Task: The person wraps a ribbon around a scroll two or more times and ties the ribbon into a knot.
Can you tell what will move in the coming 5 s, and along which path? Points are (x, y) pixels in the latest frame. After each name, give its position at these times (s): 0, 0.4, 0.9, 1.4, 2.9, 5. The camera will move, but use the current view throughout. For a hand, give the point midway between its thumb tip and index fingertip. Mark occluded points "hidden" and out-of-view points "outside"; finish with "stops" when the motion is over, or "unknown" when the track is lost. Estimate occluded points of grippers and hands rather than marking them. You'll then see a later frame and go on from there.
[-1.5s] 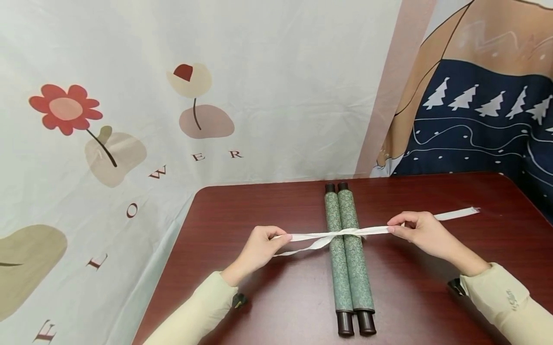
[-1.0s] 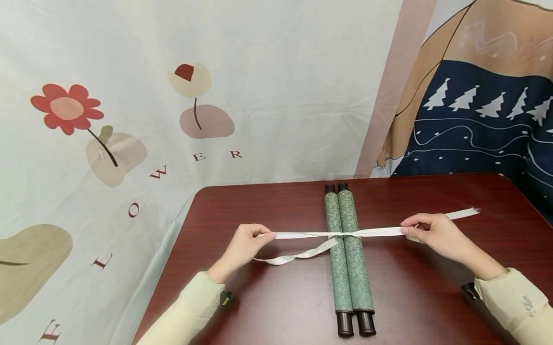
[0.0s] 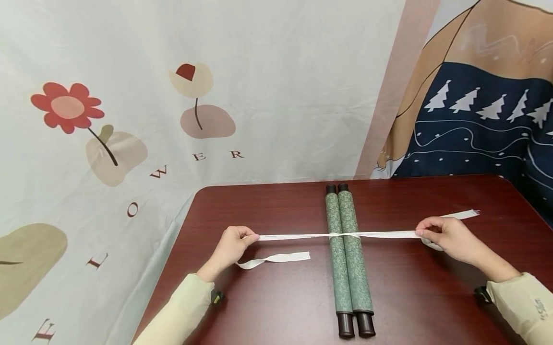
left hand: (250, 241) (252, 243) (259, 234) (298, 236) (300, 227) (312, 224)

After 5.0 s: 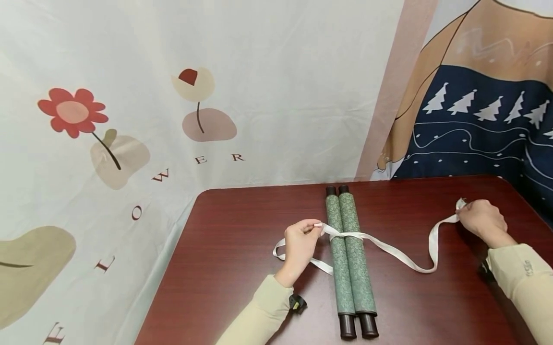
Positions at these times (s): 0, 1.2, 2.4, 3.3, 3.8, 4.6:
white ribbon: (344, 235) (346, 234) (335, 233) stops

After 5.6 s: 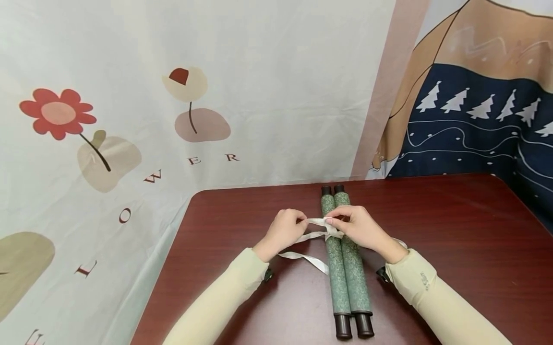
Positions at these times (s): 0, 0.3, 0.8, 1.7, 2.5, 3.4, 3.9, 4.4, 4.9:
white ribbon: (331, 232) (332, 231) (332, 232) (339, 235) (339, 234) (338, 234) (342, 232) stops
left hand: (301, 223) (295, 230) (308, 250) (359, 270) (324, 232) (330, 223) stops
right hand: (318, 221) (320, 220) (321, 218) (323, 217) (323, 218) (330, 222) (339, 256) (355, 248) (390, 247)

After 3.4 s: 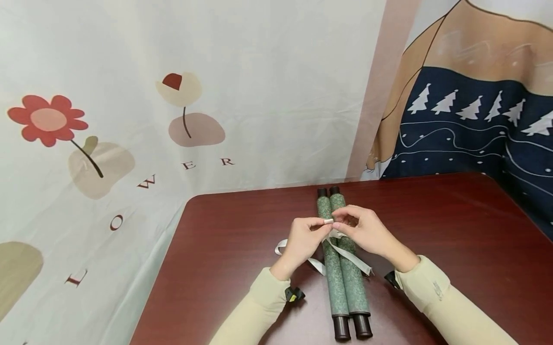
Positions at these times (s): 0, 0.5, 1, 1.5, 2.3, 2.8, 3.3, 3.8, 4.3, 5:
right hand: (326, 224) (335, 257) (351, 249) (386, 247) (419, 241) (436, 237) (449, 236) (418, 234) (353, 248) (360, 243)

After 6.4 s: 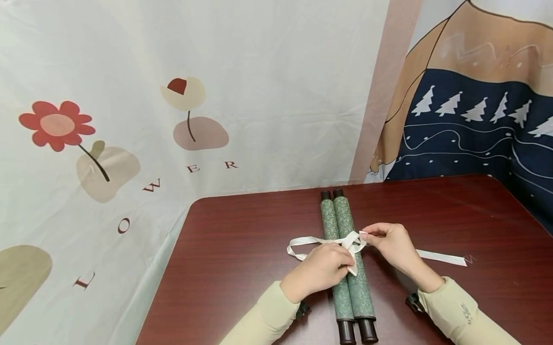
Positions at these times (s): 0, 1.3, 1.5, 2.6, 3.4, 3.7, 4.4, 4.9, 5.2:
left hand: (346, 269) (342, 238) (343, 242) (344, 238) (345, 247) (346, 250) (348, 265) (348, 274) (338, 274)
right hand: (354, 235) (357, 239) (357, 240) (348, 241) (342, 234) (339, 235) (338, 235) (338, 235) (344, 233)

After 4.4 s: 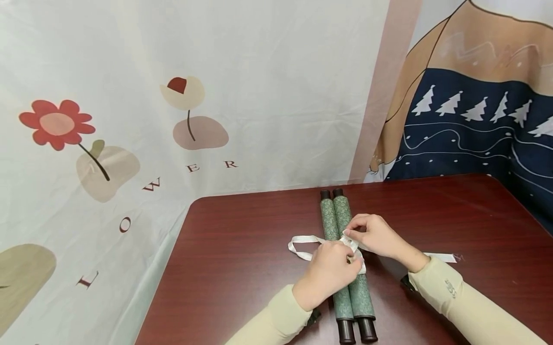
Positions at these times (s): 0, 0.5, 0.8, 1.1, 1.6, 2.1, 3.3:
left hand: (348, 264) (348, 274) (338, 274) (325, 269) (309, 264) (298, 262) (292, 266)
right hand: (338, 234) (338, 234) (344, 232) (351, 229) (364, 226) (374, 224) (378, 222)

